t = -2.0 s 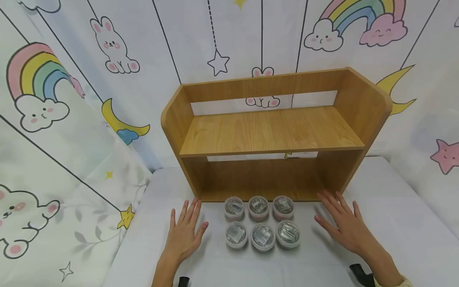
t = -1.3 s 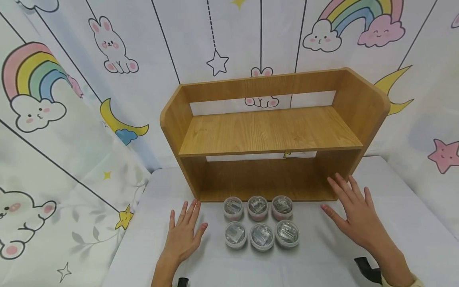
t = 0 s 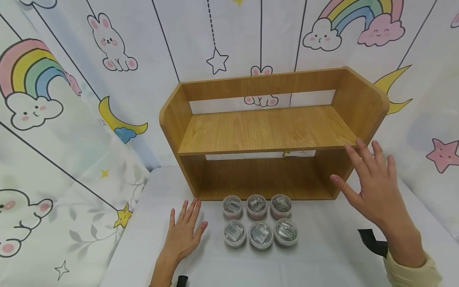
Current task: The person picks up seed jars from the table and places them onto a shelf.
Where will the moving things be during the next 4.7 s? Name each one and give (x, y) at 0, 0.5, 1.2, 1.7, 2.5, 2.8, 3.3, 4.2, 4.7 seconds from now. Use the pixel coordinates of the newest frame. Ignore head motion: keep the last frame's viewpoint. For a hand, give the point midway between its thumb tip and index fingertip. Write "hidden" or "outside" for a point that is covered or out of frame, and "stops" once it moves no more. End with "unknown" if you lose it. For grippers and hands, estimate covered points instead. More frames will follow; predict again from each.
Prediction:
left hand: (204, 214) (205, 213) (204, 213) (203, 215) (204, 214) (211, 213) (223, 205) (231, 207) (232, 206)
right hand: (342, 163) (351, 146) (365, 115) (366, 107) (375, 104) unknown

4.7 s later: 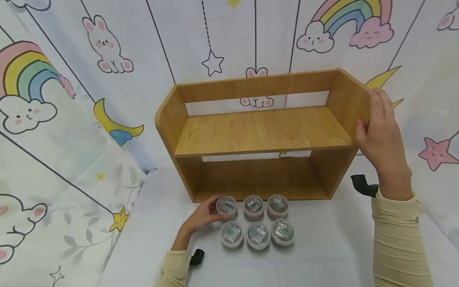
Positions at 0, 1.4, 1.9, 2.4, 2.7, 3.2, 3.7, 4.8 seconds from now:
clear seed jar with red label: (227, 208) (216, 192) (213, 185) (211, 177) (212, 167) (208, 148) (207, 130) (207, 128)
left hand: (229, 207) (218, 193) (215, 185) (213, 177) (212, 167) (209, 148) (208, 128) (208, 122)

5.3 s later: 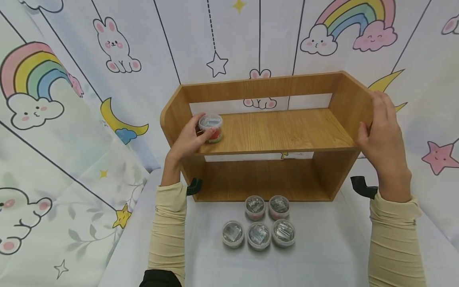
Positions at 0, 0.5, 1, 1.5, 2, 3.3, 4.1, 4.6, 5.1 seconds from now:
left hand: (212, 122) (209, 119) (206, 123) (211, 136) (217, 153) (237, 186) (248, 199) (252, 202) (255, 208)

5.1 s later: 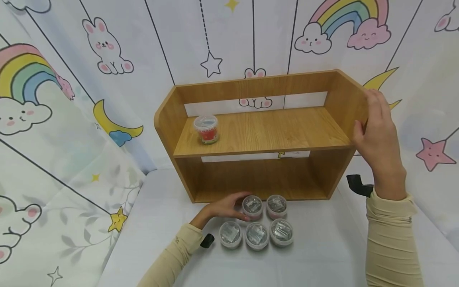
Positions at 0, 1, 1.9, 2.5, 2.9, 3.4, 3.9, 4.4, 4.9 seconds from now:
clear seed jar with red label: (252, 207) (250, 205) (249, 195) (253, 181) (257, 169) (253, 145) (251, 127) (252, 123) (253, 124)
left hand: (253, 208) (252, 207) (252, 198) (256, 183) (258, 170) (255, 146) (253, 127) (256, 124) (256, 123)

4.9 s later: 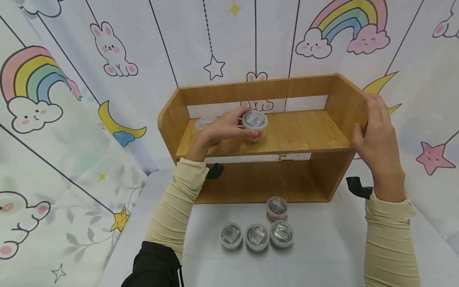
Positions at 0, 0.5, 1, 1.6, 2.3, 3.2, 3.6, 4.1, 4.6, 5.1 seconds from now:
left hand: (257, 125) (258, 124) (255, 118) (247, 129) (243, 155) (250, 181) (257, 187) (267, 198) (270, 201) (273, 204)

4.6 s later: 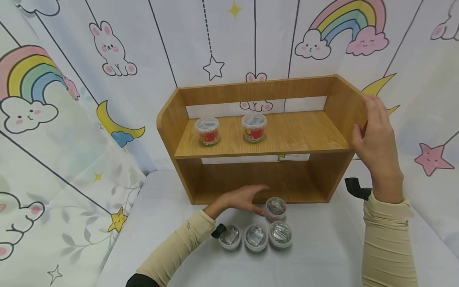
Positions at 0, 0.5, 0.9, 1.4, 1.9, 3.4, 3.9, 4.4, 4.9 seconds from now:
clear seed jar with red label: (275, 210) (275, 210) (276, 209) (276, 208) (273, 205) (297, 179) (308, 156) (315, 132) (319, 120)
left hand: (269, 202) (272, 205) (275, 206) (279, 210) (277, 208) (301, 182) (312, 158) (319, 134) (324, 124)

